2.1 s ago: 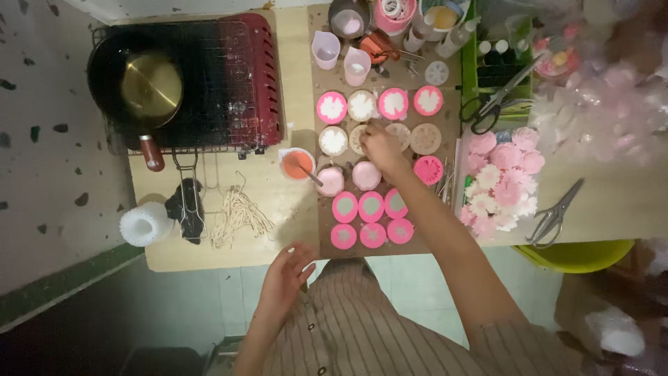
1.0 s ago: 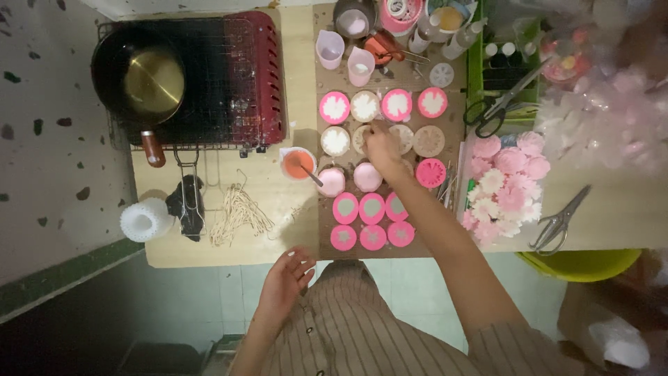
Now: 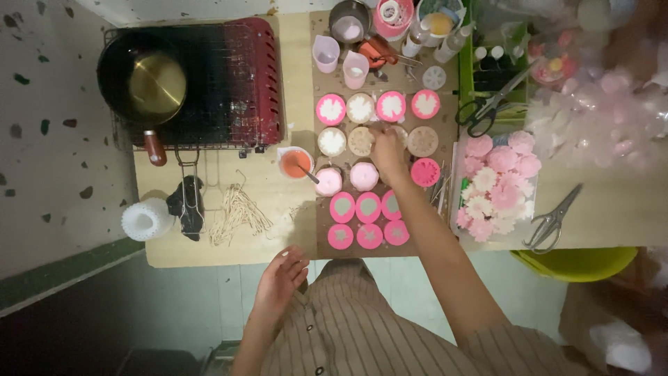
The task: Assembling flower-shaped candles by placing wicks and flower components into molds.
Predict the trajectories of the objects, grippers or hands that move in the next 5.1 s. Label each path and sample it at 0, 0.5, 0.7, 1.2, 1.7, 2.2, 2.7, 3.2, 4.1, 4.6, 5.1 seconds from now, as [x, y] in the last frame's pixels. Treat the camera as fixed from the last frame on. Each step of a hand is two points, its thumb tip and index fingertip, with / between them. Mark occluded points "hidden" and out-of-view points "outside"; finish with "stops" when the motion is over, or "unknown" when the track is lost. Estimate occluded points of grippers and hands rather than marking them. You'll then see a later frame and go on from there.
beige silicone flower mold: [332, 141] [332, 141] [330, 143] [322, 248] [345, 275] [368, 265] [385, 245] [385, 261] [363, 251] [361, 269] [359, 255]
white wax flower: [332, 141] [332, 141] [330, 143] [327, 243] [350, 271] [370, 261] [387, 240] [385, 255] [363, 251] [363, 261] [361, 253]
left hand: [282, 255]/[292, 248] [287, 254]/[296, 245] [289, 254]/[300, 244] [335, 222]/[343, 207] [356, 246]/[367, 223] [370, 233]/[379, 209] [383, 219]/[393, 197] [383, 233]/[405, 215] [360, 227]/[374, 204] [359, 241]/[384, 222] [363, 229]/[380, 210]
right hand: [376, 145]/[370, 130] [331, 159]/[342, 130] [329, 156]/[342, 129] [334, 249]/[355, 199] [390, 211]/[374, 214] [398, 219]/[388, 203] [408, 218]/[405, 222] [428, 219]/[406, 222] [384, 224]/[384, 235] [406, 227]/[382, 223] [393, 225]/[379, 224]

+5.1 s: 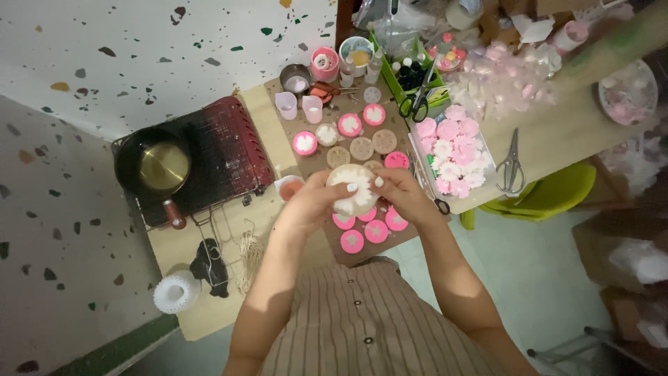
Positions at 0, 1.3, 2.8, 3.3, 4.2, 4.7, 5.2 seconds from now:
beige silicone flower mold: [352, 189] [351, 183] [353, 189] [393, 189] [418, 177] [360, 174] [337, 184]
white wax flower: [355, 193] [351, 185] [353, 189] [393, 188] [463, 157] [468, 144] hidden
left hand: [353, 189]/[361, 177] [342, 170]/[353, 173] [331, 175]/[343, 181] [368, 175]/[380, 179] [405, 173]/[409, 176] [338, 177]/[347, 172] [315, 189]/[322, 183]
right hand: [375, 182]/[366, 191] [364, 205]/[360, 190] [349, 209]/[361, 170] [389, 202]/[407, 170] [476, 155]/[465, 146] [477, 139]/[477, 141] [372, 178]/[365, 165]

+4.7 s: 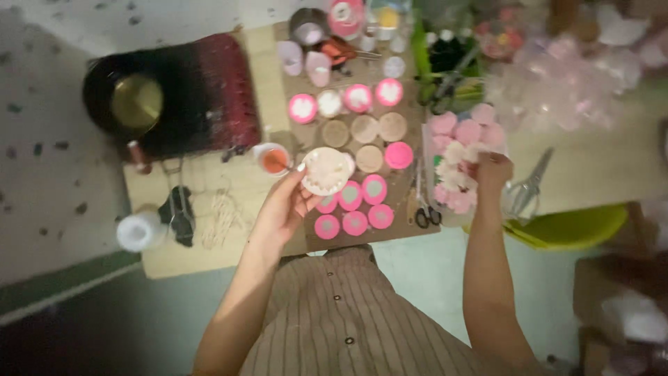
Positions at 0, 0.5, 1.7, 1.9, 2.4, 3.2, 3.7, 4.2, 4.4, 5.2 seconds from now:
beige silicone flower mold: [326, 170] [291, 180] [349, 185] [361, 184] [375, 177] [485, 199] [358, 175] [174, 197] [172, 198] [191, 189]
left hand: [299, 169]/[313, 164] [263, 181]/[277, 173] [335, 196]/[339, 190] [349, 194]/[351, 189] [362, 170]/[365, 173] [412, 148]/[437, 153] [341, 174]/[349, 167] [152, 202]/[166, 198] [147, 205]/[166, 195] [174, 197]/[196, 186]
right hand: [484, 152]/[484, 153] [337, 179]/[334, 162] [351, 195]/[353, 188] [359, 193]/[363, 191] [412, 191]/[416, 189] [470, 212]/[477, 217] [376, 190]/[376, 181] [279, 208]/[277, 204] [281, 207]/[279, 203] [190, 207]/[182, 191]

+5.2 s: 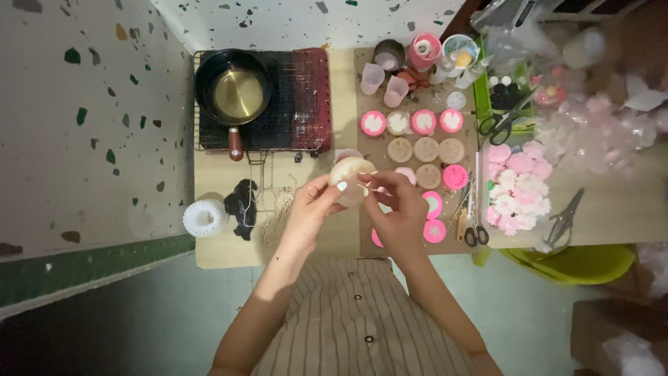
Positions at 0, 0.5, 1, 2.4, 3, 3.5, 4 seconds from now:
beige silicone flower mold: [352, 180] [359, 183] [364, 184] [399, 204] [422, 179] [415, 145] [388, 153]
short candle wick: [371, 189] [376, 176] [380, 176] hidden hidden hidden hidden
left hand: [340, 184]/[351, 178] [346, 187]/[359, 180] [356, 192]/[361, 184] [392, 211]/[393, 197] [409, 182]/[409, 174] [398, 176]/[391, 161] [314, 233]/[305, 222]
right hand: [368, 194]/[371, 178] [371, 196]/[388, 176] [371, 194]/[388, 175] [400, 209]/[418, 192] [454, 186]/[460, 177] [427, 145]/[428, 142] [393, 144]/[391, 139]

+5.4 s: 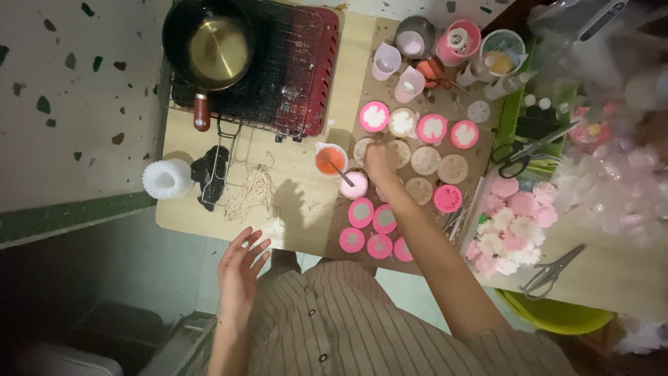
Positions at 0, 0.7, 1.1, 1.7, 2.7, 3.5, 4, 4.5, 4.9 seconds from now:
beige silicone flower mold: [366, 151] [366, 151] [366, 151] [366, 151] [369, 145] [375, 198] [371, 199] [369, 191] [378, 175]
left hand: [242, 246]/[249, 229] [237, 248]/[247, 234] [237, 248]/[245, 236] [236, 248]/[243, 236] [279, 225]/[286, 213] [354, 194]/[366, 197] [350, 194]/[362, 192] [348, 189]/[360, 187] [354, 180]/[366, 169]
right hand: [366, 157]/[371, 153] [367, 151]/[371, 147] [374, 154]/[375, 150] [367, 153]/[366, 151] [380, 145]/[385, 139] [391, 197]/[407, 185] [374, 203]/[377, 199] [373, 193]/[380, 190] [386, 189]/[393, 175]

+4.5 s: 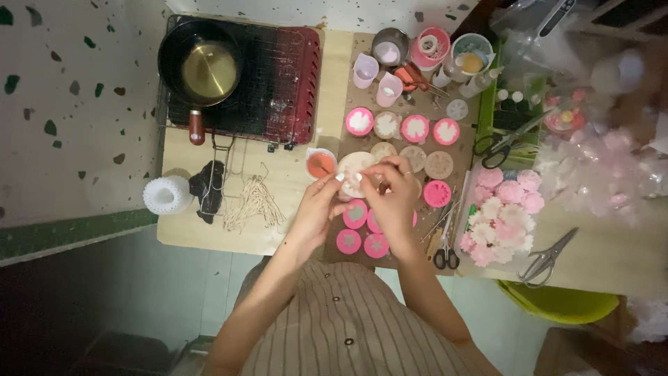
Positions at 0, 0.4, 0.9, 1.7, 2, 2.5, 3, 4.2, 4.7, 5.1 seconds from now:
beige silicone flower mold: [357, 173] [364, 161] [361, 150] [357, 144] stops
beige silicone mold with white wax flower: [387, 125] [387, 125] [387, 125] [387, 125] [387, 125] [388, 119] [390, 151] [382, 218] [387, 208] [382, 226]
left hand: [339, 179]/[351, 178] [344, 170]/[355, 161] [299, 182]/[310, 173] [263, 200]/[275, 191] [261, 202]/[274, 193] [256, 207]/[269, 196] [338, 183]/[345, 173] [386, 229]/[393, 211] [390, 216]/[400, 200] [381, 227]/[397, 225]
right hand: [362, 178]/[368, 175] [375, 178]/[381, 166] [370, 156]/[372, 151] [358, 154]/[369, 147] [355, 152]/[363, 150] [380, 129]/[403, 108] [386, 173]/[404, 138] [398, 227]/[398, 231] [400, 226]/[403, 231] [403, 247]/[390, 237]

